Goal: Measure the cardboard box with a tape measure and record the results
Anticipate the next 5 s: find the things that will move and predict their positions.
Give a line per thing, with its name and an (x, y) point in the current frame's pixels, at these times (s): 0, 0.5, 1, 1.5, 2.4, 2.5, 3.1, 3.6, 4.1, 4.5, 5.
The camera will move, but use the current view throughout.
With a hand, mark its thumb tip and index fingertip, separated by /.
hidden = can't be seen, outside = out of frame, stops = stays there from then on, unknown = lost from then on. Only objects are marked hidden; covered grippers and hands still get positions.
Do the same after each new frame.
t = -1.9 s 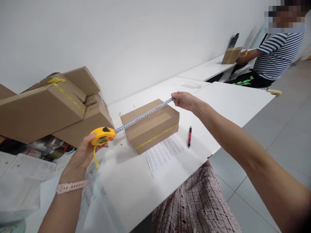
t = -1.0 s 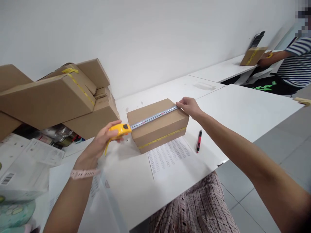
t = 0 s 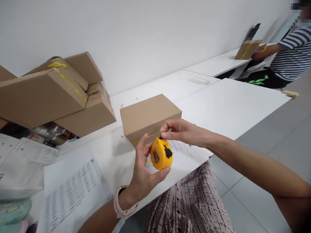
yellow tape measure: (161, 154) (205, 197) (194, 178) (192, 175) (125, 151) (126, 147) (135, 131) (160, 147) (159, 148) (146, 148) (126, 144)
small cardboard box with yellow tape: (150, 118) (150, 118) (150, 118) (150, 118) (150, 118) (154, 122) (154, 109) (153, 109) (153, 110) (154, 110) (154, 119)
left hand: (170, 167)/(147, 135) (213, 224)/(196, 168) (199, 187)/(188, 159) (202, 191)/(191, 160) (129, 152)/(121, 145) (128, 148)/(122, 139) (142, 136)/(132, 122) (164, 151)/(161, 140) (163, 153)/(160, 140) (152, 157)/(143, 135) (134, 153)/(121, 132)
right hand: (159, 134)/(163, 135) (144, 86)/(150, 93) (145, 98)/(151, 98) (161, 93)/(162, 92) (188, 111)/(181, 109) (185, 109)/(179, 105) (171, 91)/(163, 91) (167, 91)/(155, 84) (166, 92)/(152, 90) (158, 93)/(157, 90) (164, 128)/(161, 121)

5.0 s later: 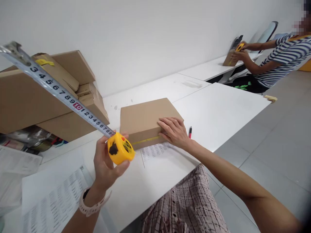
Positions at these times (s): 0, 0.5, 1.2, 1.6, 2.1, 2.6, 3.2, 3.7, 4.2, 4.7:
yellow tape measure: (121, 149) (165, 191) (136, 116) stops
red and black pen: (190, 133) (190, 133) (188, 141) (186, 142) (183, 145) (183, 142) stops
left hand: (130, 159)/(116, 137) (168, 214)/(170, 169) (141, 121)/(136, 105) (166, 163)/(171, 154) (178, 187)/(177, 161) stops
right hand: (160, 131)/(157, 124) (200, 117)/(189, 126) (185, 133)/(187, 129) (202, 138)/(199, 133) (169, 141)/(171, 147) (169, 144)/(176, 147) stops

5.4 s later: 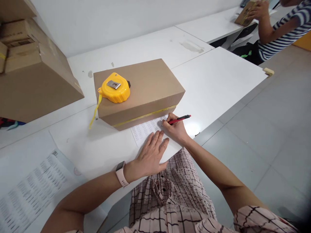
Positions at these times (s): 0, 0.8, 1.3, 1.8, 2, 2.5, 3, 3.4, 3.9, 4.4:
yellow tape measure: (116, 88) (116, 88) (116, 88) (116, 88) (116, 88) (116, 88) (116, 88) (116, 88) (123, 98) (123, 111)
red and black pen: (177, 120) (177, 120) (202, 119) (176, 117) (176, 117) (176, 118) (195, 124) (185, 115) (190, 118) (190, 118)
left hand: (168, 161)/(168, 139) (168, 161)/(168, 138) (167, 160)/(168, 139) (167, 159)/(168, 138) (167, 159)/(169, 138) (167, 159)/(168, 139) (166, 160)/(168, 139) (162, 149)/(167, 135) (129, 89)/(123, 74) (116, 102)/(124, 88)
right hand: (164, 122)/(170, 125) (163, 121)/(170, 125) (186, 115)/(189, 115) (163, 120)/(170, 123) (164, 121)/(170, 124) (163, 122)/(170, 125) (179, 114)/(180, 117) (192, 110)/(185, 103) (202, 107)/(195, 102) (170, 81)/(168, 83)

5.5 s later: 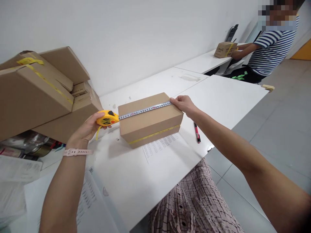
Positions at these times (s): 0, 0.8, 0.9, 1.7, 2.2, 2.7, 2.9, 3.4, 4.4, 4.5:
yellow tape measure: (107, 118) (104, 122) (107, 131) (179, 155) (176, 161) (127, 156) (118, 145) (157, 147) (179, 163) (179, 162)
small cardboard box with yellow tape: (151, 120) (151, 120) (151, 120) (151, 120) (151, 120) (151, 120) (154, 119) (151, 106) (148, 109) (148, 109)
left hand: (108, 113)/(112, 114) (104, 118)/(109, 118) (110, 131)/(115, 122) (180, 146)/(179, 143) (180, 159)/(175, 143) (131, 154)/(124, 145) (125, 141)/(120, 131) (165, 148)/(155, 135) (186, 163)/(177, 154) (187, 163)/(177, 153)
right hand: (169, 99)/(176, 104) (169, 98)/(176, 102) (172, 93)/(177, 98) (147, 96)/(152, 99) (158, 74)/(157, 85) (186, 107)/(178, 104) (180, 97)/(176, 94) (166, 81)/(162, 85) (151, 80)/(159, 85) (150, 81)/(160, 86)

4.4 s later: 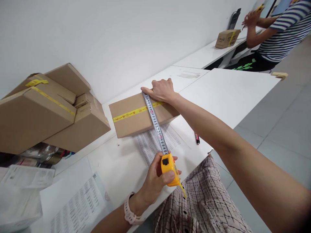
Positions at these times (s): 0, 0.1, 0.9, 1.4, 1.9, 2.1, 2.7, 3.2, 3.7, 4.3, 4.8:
yellow tape measure: (170, 170) (171, 168) (161, 173) (161, 173) (162, 176) (163, 175) (130, 122) (131, 119) stops
small cardboard box with yellow tape: (143, 114) (143, 114) (143, 117) (140, 123) (144, 122) stops
red and black pen: (197, 138) (197, 138) (197, 138) (197, 138) (197, 138) (197, 138) (197, 138) (195, 132) (200, 139) (189, 142) (187, 142)
left hand: (175, 170)/(169, 159) (177, 170)/(170, 158) (167, 186)/(162, 165) (165, 187)/(161, 165) (167, 189)/(163, 165) (167, 188)/(157, 154) (141, 134)/(127, 111) (167, 159)/(171, 143) (175, 174)/(174, 146) (172, 169)/(174, 151) (174, 172)/(177, 156)
right hand: (141, 87)/(151, 90) (141, 88)/(152, 90) (146, 86)/(153, 90) (158, 112)/(160, 113) (163, 87)/(159, 92) (162, 126)/(158, 126) (180, 154)/(174, 146) (189, 129)/(194, 123) (191, 137)/(189, 136) (179, 140)/(184, 144) (176, 145)/(183, 149)

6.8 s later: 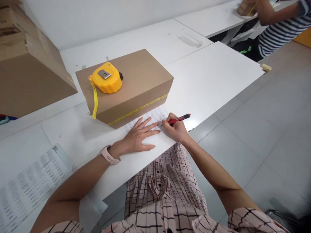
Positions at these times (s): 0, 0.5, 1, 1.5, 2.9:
yellow tape measure: (106, 78) (106, 78) (106, 78) (106, 78) (113, 86)
red and black pen: (176, 120) (178, 119) (177, 119) (188, 112) (200, 131)
right hand: (161, 121)/(168, 125) (162, 120)/(169, 125) (162, 121)/(169, 125) (180, 107)/(179, 106) (164, 48)/(156, 65)

